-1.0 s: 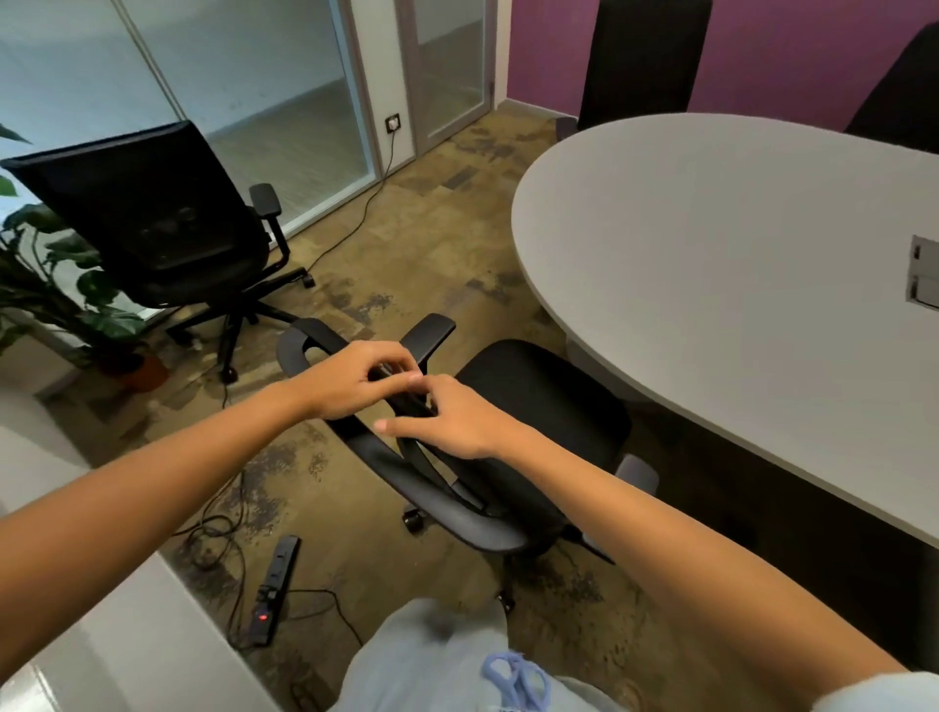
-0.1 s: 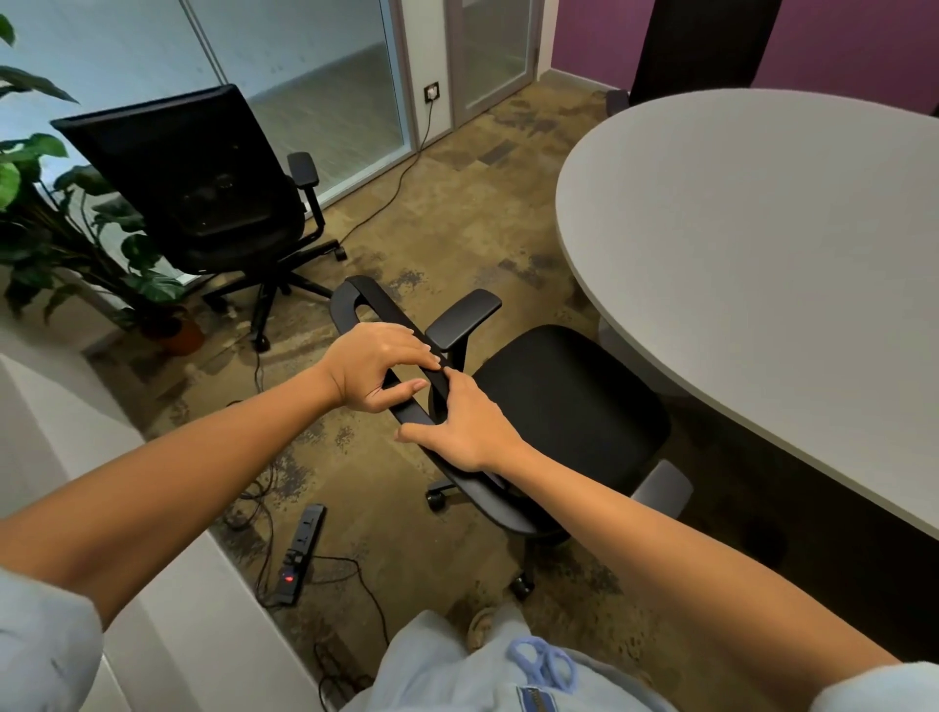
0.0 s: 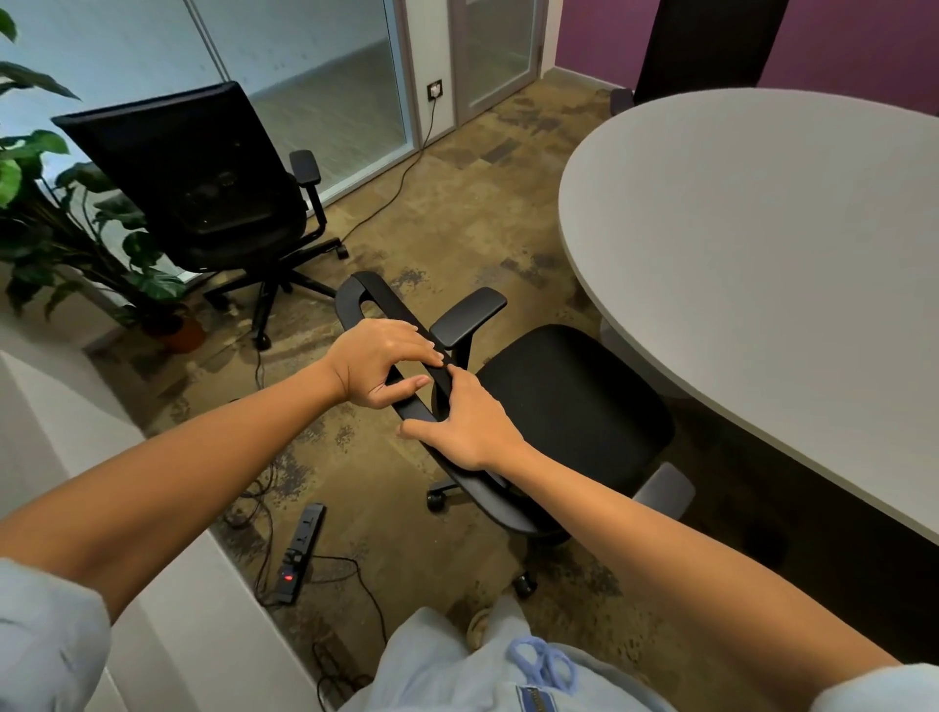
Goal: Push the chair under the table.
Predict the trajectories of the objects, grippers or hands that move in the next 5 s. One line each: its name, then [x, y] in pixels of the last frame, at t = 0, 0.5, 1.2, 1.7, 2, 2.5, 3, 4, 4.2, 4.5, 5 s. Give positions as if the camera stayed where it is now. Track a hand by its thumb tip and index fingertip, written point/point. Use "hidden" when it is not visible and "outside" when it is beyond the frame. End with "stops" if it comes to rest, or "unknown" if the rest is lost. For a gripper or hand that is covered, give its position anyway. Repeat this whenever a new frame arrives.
black office chair: [509, 430] [550, 390] [601, 347] [625, 342] [638, 338] [631, 342] [612, 319] [652, 339] [661, 349] [667, 362] [673, 369]
left hand: [432, 366]/[441, 360] [493, 333]/[495, 327] [568, 283]/[561, 283] [595, 278]/[588, 280] [598, 264]/[591, 264] [559, 235]/[507, 209] [552, 212]/[525, 197] [607, 239]/[587, 240] [617, 256]/[594, 255] [633, 275]/[600, 273] [631, 271]/[600, 270]
right hand: [396, 422]/[450, 361] [466, 374]/[507, 333] [539, 315]/[576, 288] [573, 315]/[597, 279] [575, 317]/[605, 282] [601, 323]/[616, 294] [555, 305]/[592, 264] [664, 348]/[662, 296] [686, 370]/[675, 316] [723, 394]/[694, 336] [722, 399]/[697, 342]

